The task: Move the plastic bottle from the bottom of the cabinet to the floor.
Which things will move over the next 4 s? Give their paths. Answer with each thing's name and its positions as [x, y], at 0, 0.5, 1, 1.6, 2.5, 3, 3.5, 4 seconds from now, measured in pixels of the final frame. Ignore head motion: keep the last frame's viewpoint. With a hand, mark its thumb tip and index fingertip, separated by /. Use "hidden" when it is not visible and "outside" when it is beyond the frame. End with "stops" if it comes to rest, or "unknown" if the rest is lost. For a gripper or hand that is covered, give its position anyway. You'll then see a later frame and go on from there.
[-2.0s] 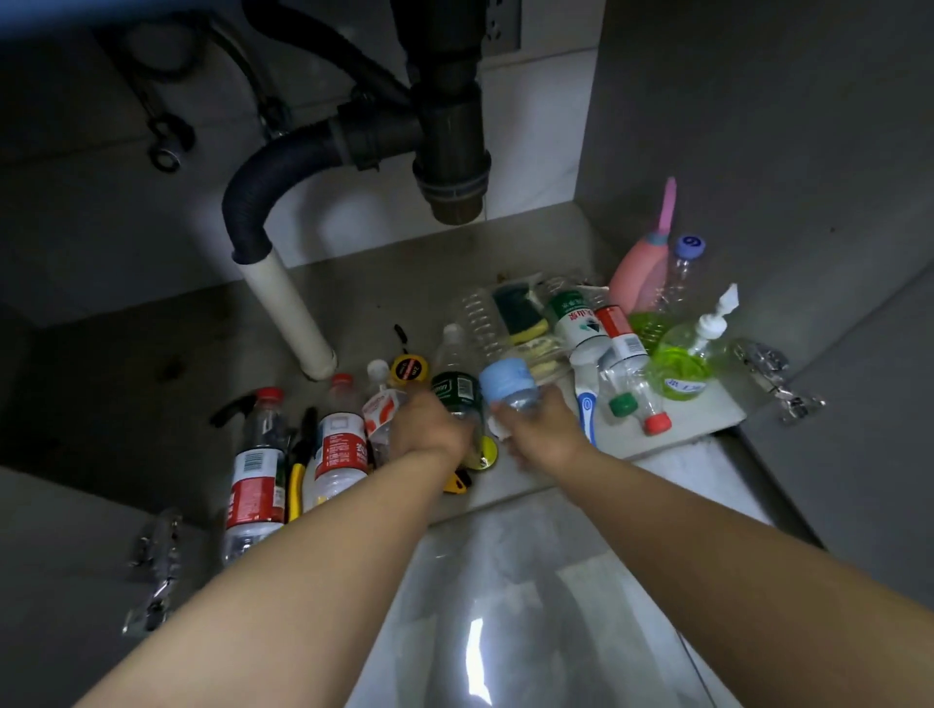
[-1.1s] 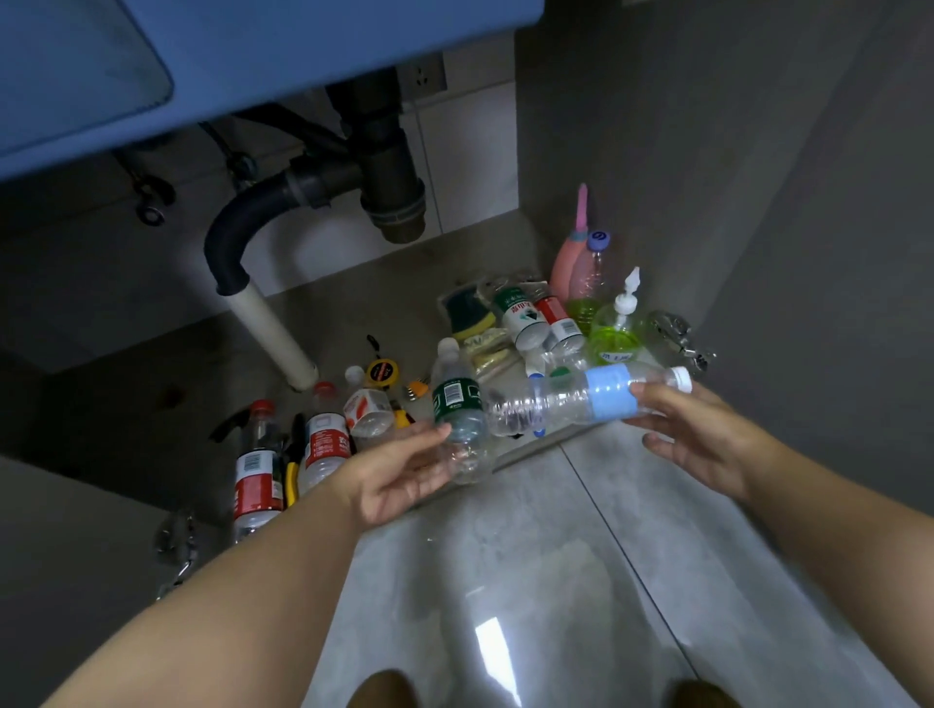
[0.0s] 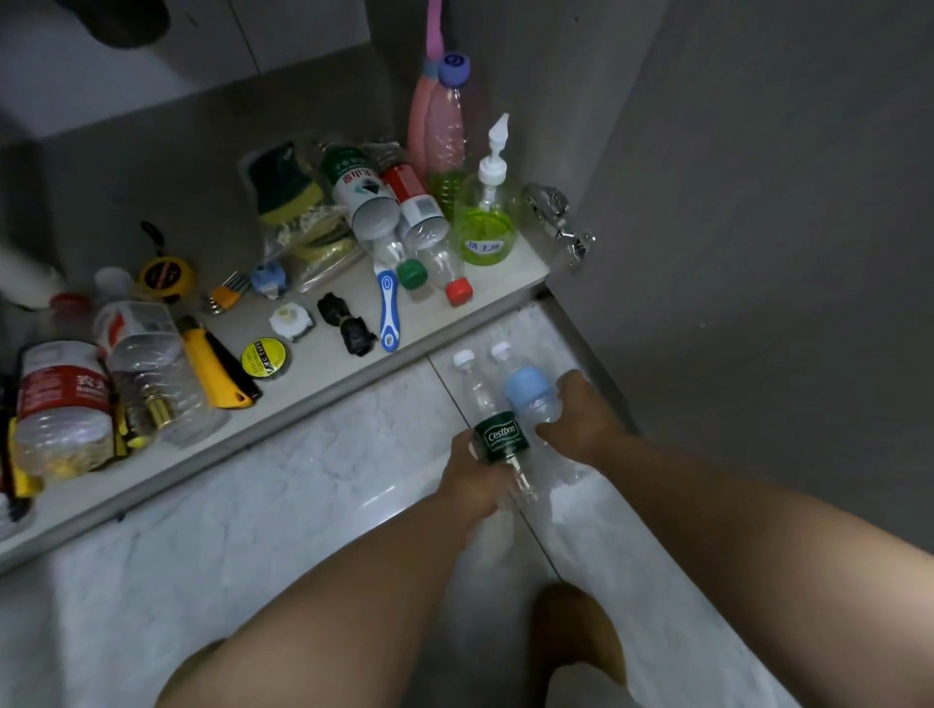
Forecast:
clear bottle with light blue label: [537, 409] [562, 372] [572, 365] stops
white-capped bottle with dark green label: [498, 431] [533, 396] [518, 385] [518, 385] [518, 385] [518, 385] [545, 393] [499, 406]
red-capped bottle with red label: [64, 387] [64, 387] [64, 387] [57, 375] [289, 445] [445, 444] [461, 422] [462, 425]
clear bottle with white and orange label: [150, 358] [150, 358] [150, 358] [146, 364] [368, 434] [478, 420] [493, 400] [493, 400]
left hand: [517, 464]/[494, 435] [542, 435]/[525, 388] [359, 401]/[379, 394] [64, 387]/outside [278, 524]/[314, 447] [472, 484]/[421, 434] [489, 457]/[477, 439] [443, 445]/[441, 432]
right hand: [538, 431]/[559, 393] [570, 432]/[584, 380] [495, 413]/[487, 386] [140, 423]/[184, 366] [423, 521]/[418, 454] [488, 470]/[509, 435] [529, 450]/[539, 407] [503, 447]/[495, 436]

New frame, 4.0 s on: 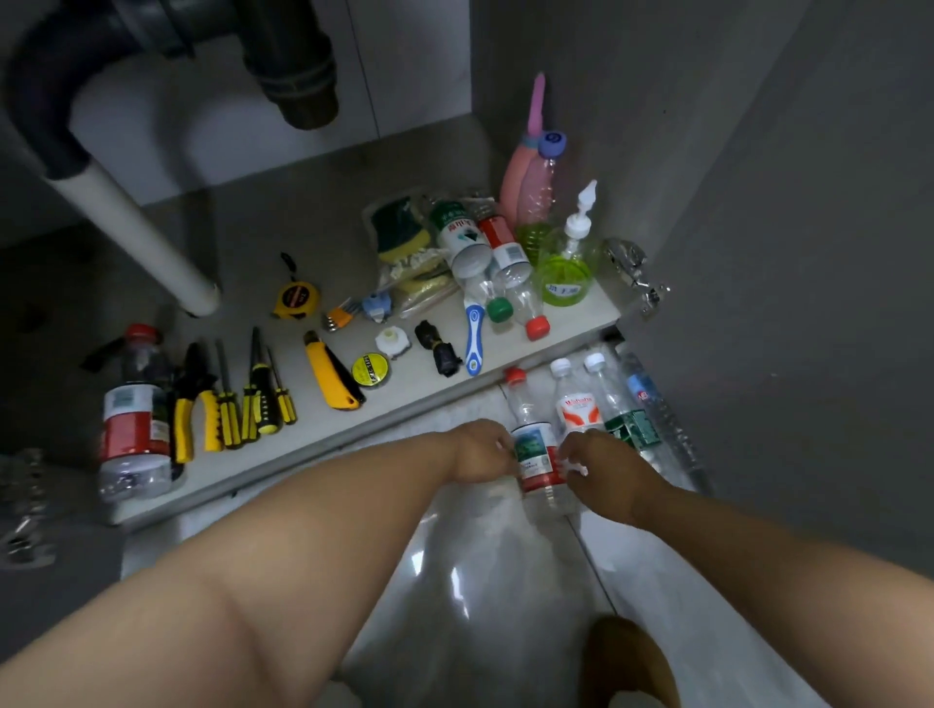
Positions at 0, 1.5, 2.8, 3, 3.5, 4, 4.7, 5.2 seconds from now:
red-capped bottle with red label: [136, 418] [294, 292] [462, 424] [461, 422] [464, 474] [467, 500] [476, 472] [456, 472]
green-capped bottle with green and white label: [466, 248] [489, 219] [541, 437] [539, 462] [533, 471] [516, 483] [516, 468] [502, 466]
left hand: [518, 462]/[514, 451] [296, 343]/[275, 304] [511, 439]/[496, 418] [499, 442]/[487, 417] [494, 464]/[464, 460] [476, 485]/[446, 501] [487, 492]/[474, 459] [451, 390]/[467, 387]
right hand: [570, 472]/[563, 461] [510, 290]/[519, 294] [496, 332]/[510, 362] [472, 379]/[487, 392] [493, 398]/[523, 421] [471, 469]/[516, 431] [525, 480]/[514, 445] [523, 348]/[540, 324]

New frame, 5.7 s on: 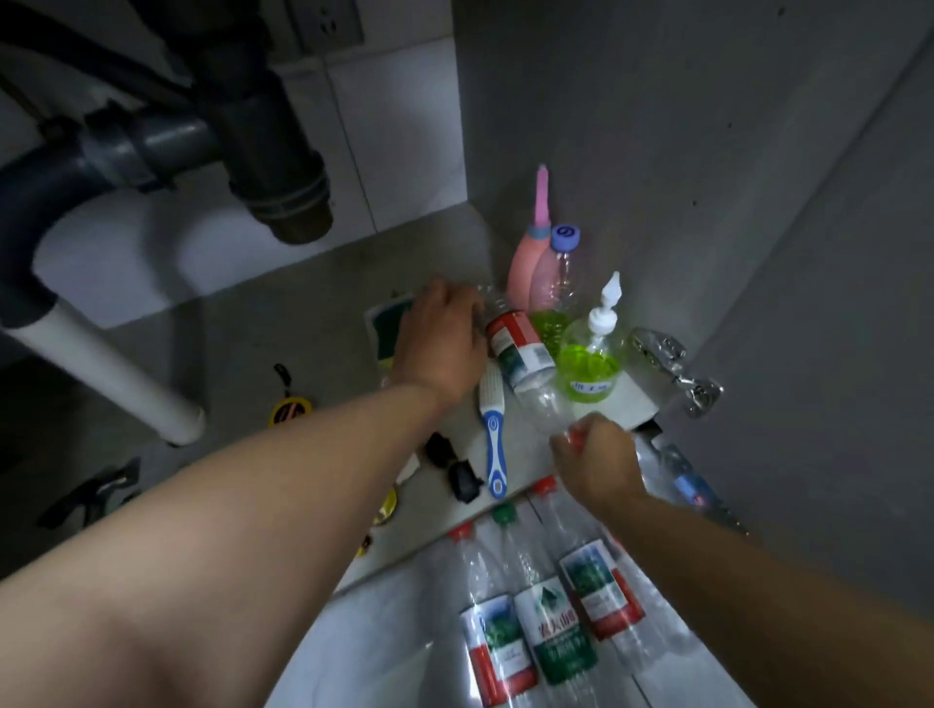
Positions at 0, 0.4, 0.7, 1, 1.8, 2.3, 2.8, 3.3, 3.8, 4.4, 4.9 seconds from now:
red-capped bottle with red label: [524, 359] [571, 419] [574, 435] [564, 433] [578, 416] [585, 402] [577, 414] [603, 360] [732, 564] [687, 552] [666, 525]
red and yellow battery package: hidden hidden [476, 289] [479, 286] [479, 278] [523, 312] [510, 291] [485, 293] outside [631, 607] [639, 620]
left hand: [468, 334]/[474, 316] [493, 338]/[497, 294] [485, 341]/[495, 301] [480, 349]/[490, 294] [492, 312]/[484, 314] [513, 317]/[499, 320] [513, 314]/[495, 298] [506, 332]/[462, 275] [606, 607]/[574, 515] [636, 601]/[615, 541] [616, 643]/[613, 550]
right hand: [558, 436]/[573, 439] [597, 526]/[608, 520] [602, 546]/[612, 536] [600, 543]/[609, 536] [584, 529]/[596, 516] [597, 516]/[612, 508] [587, 526]/[598, 514] [683, 486]/[693, 480] [743, 438]/[776, 435] [631, 474]/[646, 441] [684, 577]/[671, 512]

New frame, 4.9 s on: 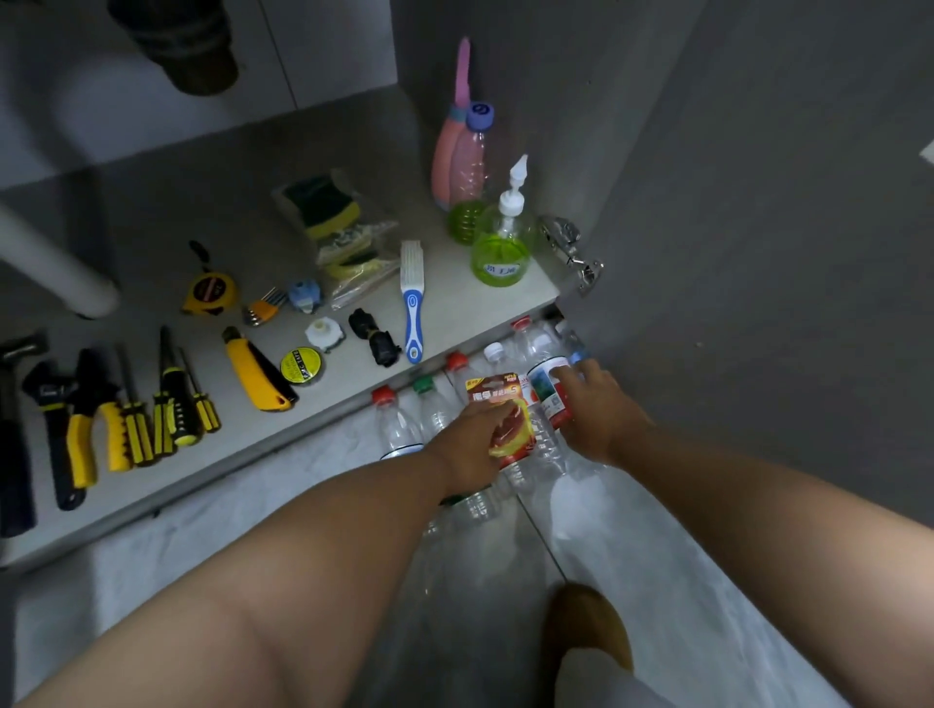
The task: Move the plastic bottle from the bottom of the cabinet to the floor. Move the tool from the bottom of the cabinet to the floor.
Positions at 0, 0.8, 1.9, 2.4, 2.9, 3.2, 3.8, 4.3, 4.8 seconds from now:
red-capped bottle with red label: [555, 387] [512, 373] stops
red and yellow battery package: [502, 415] hidden [406, 423] stops
claw hammer with black handle: [12, 435] [12, 435] [15, 411] [35, 404] [202, 388] [241, 546] [300, 541] [290, 541] [290, 541]
adjustable wrench: [57, 435] [57, 435] [57, 435] [57, 435] [57, 435] [57, 435] [58, 435] [35, 449] [224, 433]
left hand: [503, 466]/[508, 402] [234, 518]/[237, 484] [56, 479]/[18, 471] [80, 439]/[63, 417] [17, 443]/[29, 428] [64, 454]/[44, 458] [85, 451]/[67, 467] [40, 475]/[42, 463] [218, 473]/[217, 455]
right hand: [560, 418]/[557, 372] [321, 492]/[316, 469] [157, 445]/[141, 451] [64, 412]/[95, 393] [186, 383]/[181, 379] [228, 543]/[224, 537] [291, 539]/[299, 535] [276, 536]/[262, 542] [184, 417]/[200, 421]

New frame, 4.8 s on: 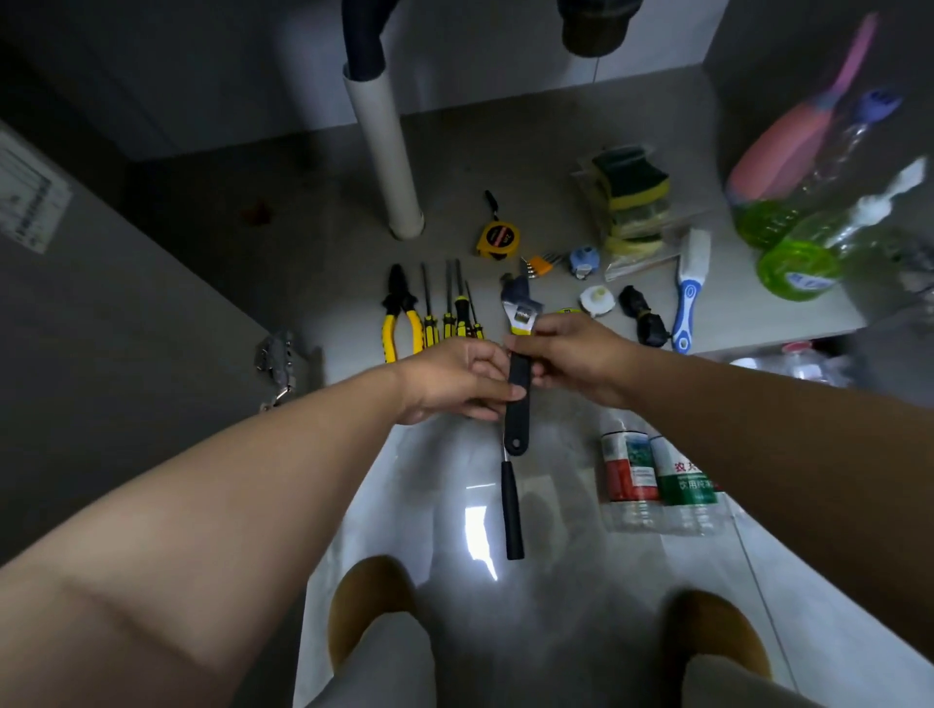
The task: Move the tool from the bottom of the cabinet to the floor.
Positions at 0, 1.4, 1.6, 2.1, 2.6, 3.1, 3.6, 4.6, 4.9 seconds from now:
adjustable wrench: [520, 365] [534, 469] stops
yellow-handled pliers: [400, 314] [408, 330] [423, 335] [450, 431] [450, 449] [461, 458] stops
yellow utility knife: hidden [512, 299] [509, 305] [545, 401] [562, 461] stops
slim yellow and black screwdriver: [429, 311] [429, 311] [429, 311] [429, 311] [429, 311] [429, 311] [430, 314] [400, 493] [403, 481]
tape roll with yellow label: [571, 323] [571, 323] [571, 323] [571, 323] [571, 323] [571, 323] [561, 323] [441, 502] [421, 458]
left hand: [520, 397]/[516, 382] [399, 365]/[414, 344] [417, 372]/[434, 345] [466, 469]/[462, 456] [474, 471]/[428, 461] [473, 455]/[462, 462] [436, 335]/[420, 322] [392, 518]/[399, 497] [408, 493]/[403, 489]
right hand: [503, 340]/[512, 348] [513, 335]/[527, 301] [524, 346]/[531, 305] [532, 418]/[540, 424] [556, 486]/[575, 472] [557, 424]/[557, 426] [586, 349]/[553, 305] [446, 524]/[436, 485] [465, 479]/[468, 484]

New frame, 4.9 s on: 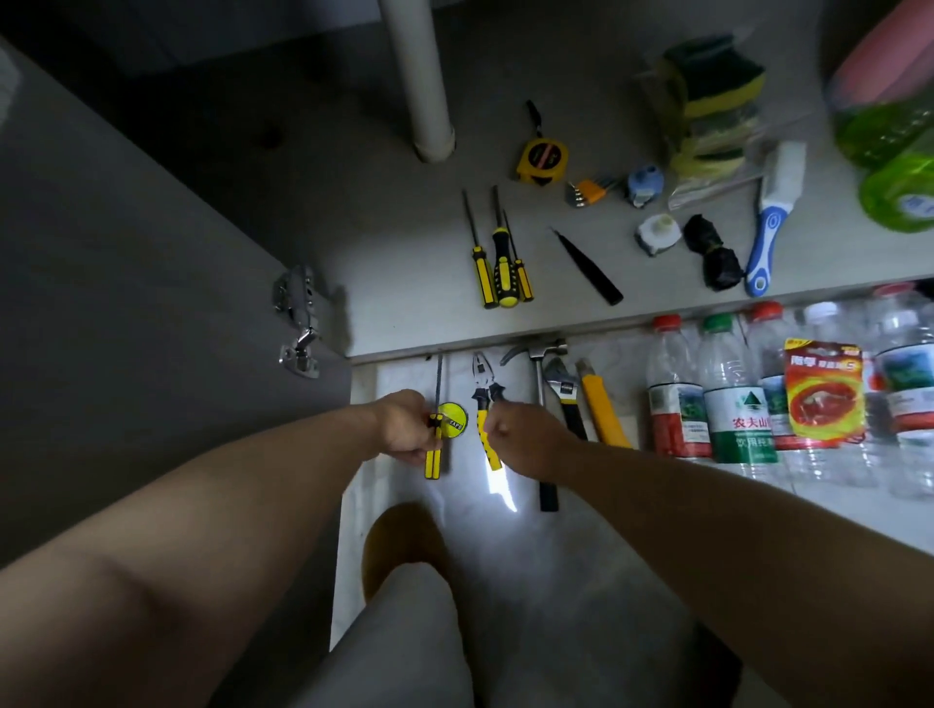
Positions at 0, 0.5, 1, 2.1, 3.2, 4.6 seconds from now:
slim yellow and black screwdriver: [435, 431] [474, 426] stops
small white tape roll: [658, 232] [658, 232] [659, 227] [607, 366] [615, 374] [620, 371]
slim yellow and black screwdriver: [480, 258] [480, 258] [480, 258] [485, 259] [512, 447] [546, 393]
small round blue gadget: [644, 184] [644, 184] [644, 184] [644, 184] [644, 184] [635, 215]
left hand: [439, 443]/[435, 439] [473, 419]/[457, 405] [558, 290]/[533, 311] [484, 280]/[478, 282] [503, 470]/[496, 470] [506, 272]/[506, 257]
right hand: [500, 430]/[502, 435] [577, 419]/[579, 420] [654, 291]/[643, 267] [608, 381]/[594, 347] [635, 377]/[617, 364] [640, 222]/[649, 189]

